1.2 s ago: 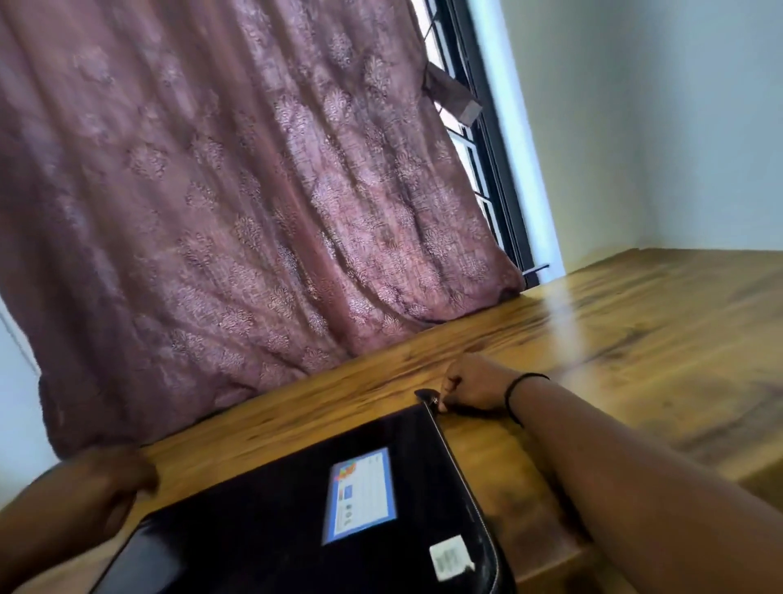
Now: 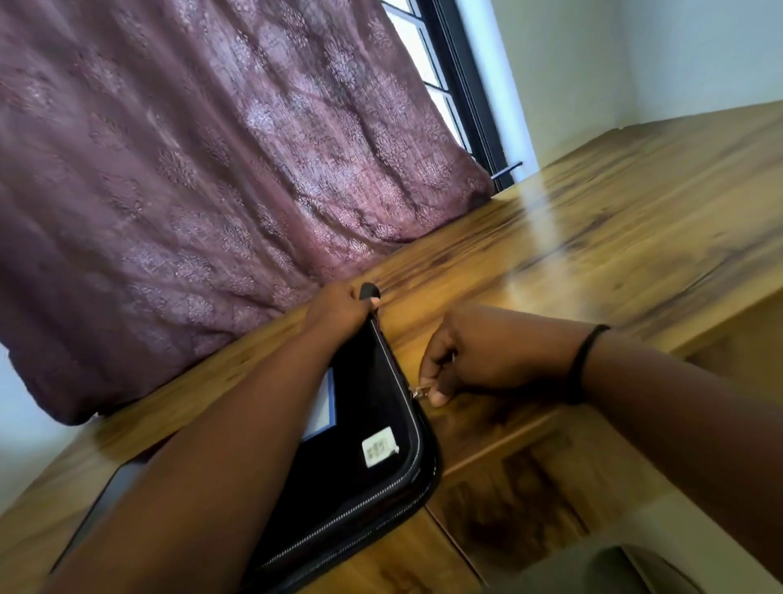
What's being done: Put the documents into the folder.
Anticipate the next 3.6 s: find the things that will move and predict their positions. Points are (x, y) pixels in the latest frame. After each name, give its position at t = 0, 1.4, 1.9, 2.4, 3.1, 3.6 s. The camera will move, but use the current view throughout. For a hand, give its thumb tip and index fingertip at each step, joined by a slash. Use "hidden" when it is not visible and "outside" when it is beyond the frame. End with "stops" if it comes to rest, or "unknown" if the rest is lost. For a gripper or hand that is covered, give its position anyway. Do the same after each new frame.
black zippered document folder: (291, 475) (280, 469) (272, 490) (299, 424) (348, 392) (349, 400)
left hand: (379, 299)/(360, 310) outside/(186, 539) outside/(186, 545) (336, 574)/(323, 435) (364, 480)/(337, 395) (349, 438)/(349, 400)
right hand: (427, 399)/(416, 390) (495, 345)/(491, 351) (453, 407)/(449, 430) (475, 407)/(464, 434) (512, 426)/(504, 420) (315, 557)/(308, 556)

